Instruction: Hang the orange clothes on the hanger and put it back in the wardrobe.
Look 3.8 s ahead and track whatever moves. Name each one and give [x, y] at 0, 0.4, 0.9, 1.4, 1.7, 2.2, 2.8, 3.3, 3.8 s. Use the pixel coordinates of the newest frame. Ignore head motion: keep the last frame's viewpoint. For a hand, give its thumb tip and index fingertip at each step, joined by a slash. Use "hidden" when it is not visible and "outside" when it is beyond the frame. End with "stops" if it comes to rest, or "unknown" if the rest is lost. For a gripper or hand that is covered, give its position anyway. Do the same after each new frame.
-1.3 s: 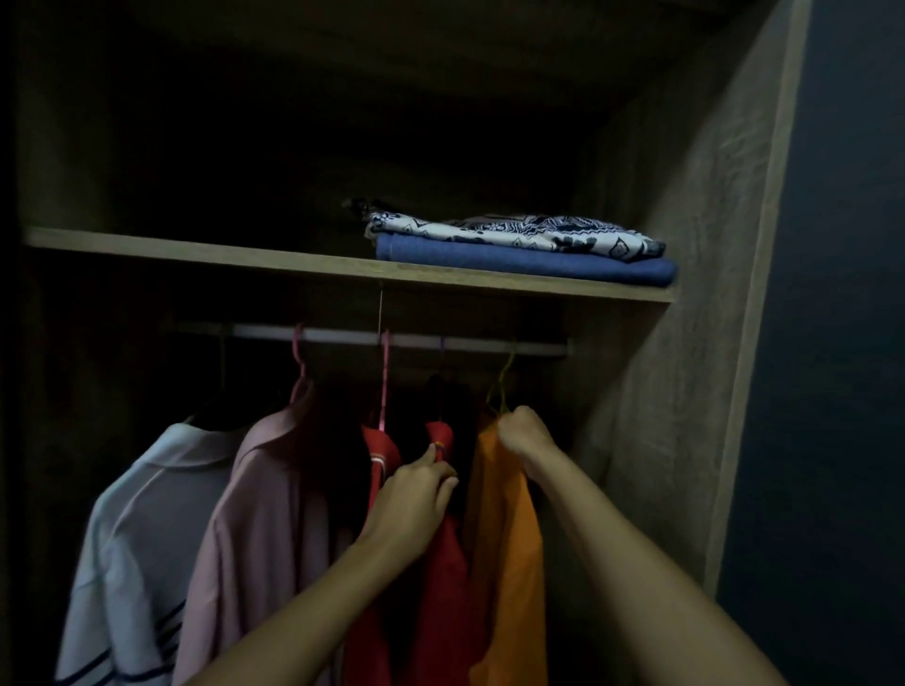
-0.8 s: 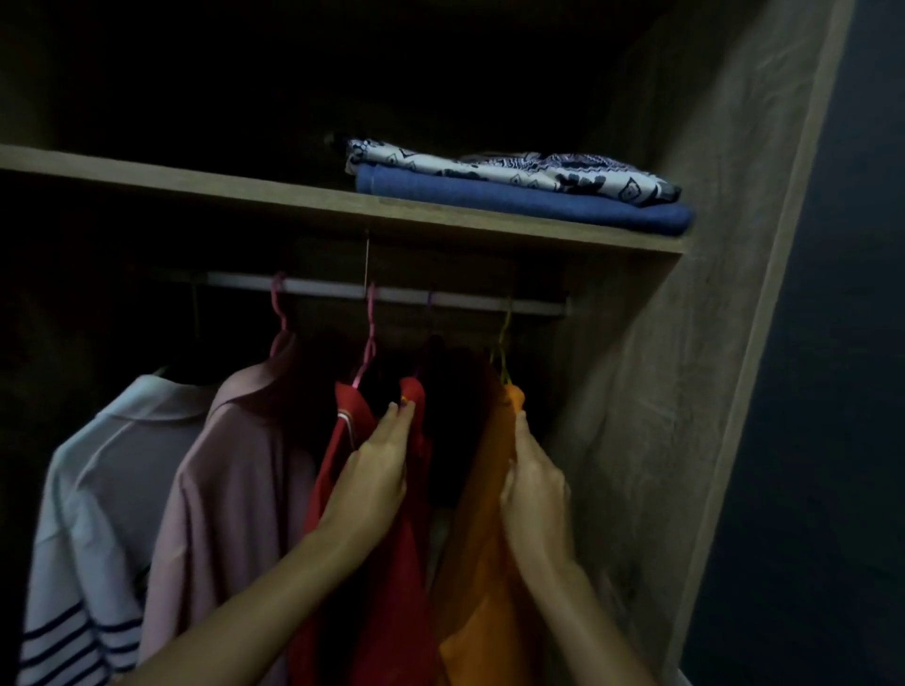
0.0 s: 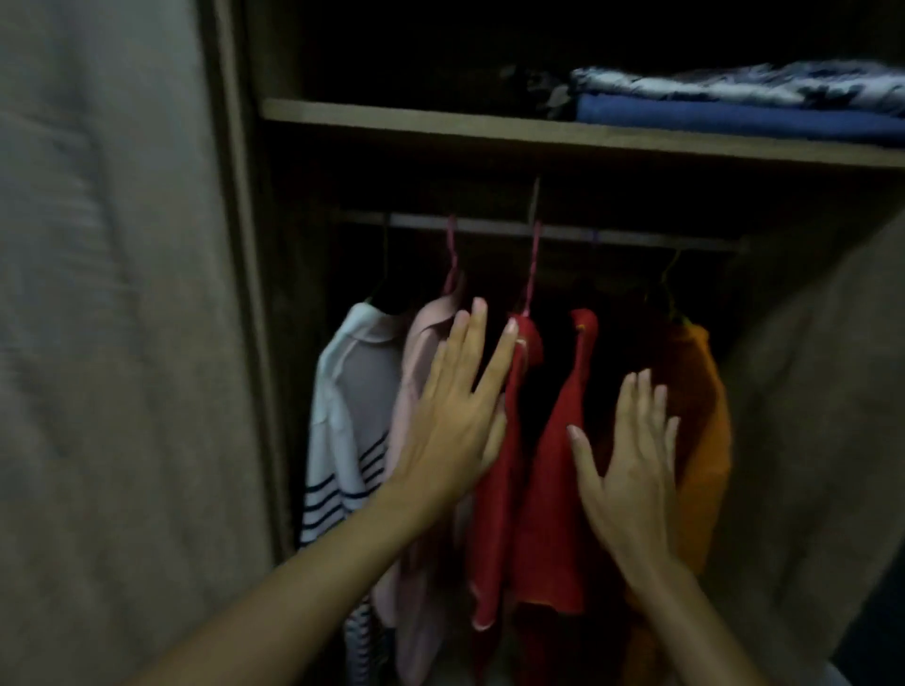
wooden sliding wardrobe door: [92, 382] outside [3, 330] [119, 346] [240, 352] [368, 413] [536, 435] [606, 444] [622, 448]
left hand: [495, 396]/[503, 321] [216, 410]/[157, 322] [219, 387]/[211, 320] [267, 420]/[271, 332] [301, 487]/[313, 364] [456, 478]/[454, 371] [641, 526]/[669, 421] [715, 541]/[753, 428] [736, 546]/[770, 432]
right hand: [578, 427]/[633, 375] [325, 490]/[391, 423] [276, 548]/[340, 474] [277, 552]/[329, 483] [326, 594]/[393, 529] [461, 576]/[511, 529] [600, 618]/[682, 548] [673, 627]/[754, 552] [688, 629]/[767, 555]

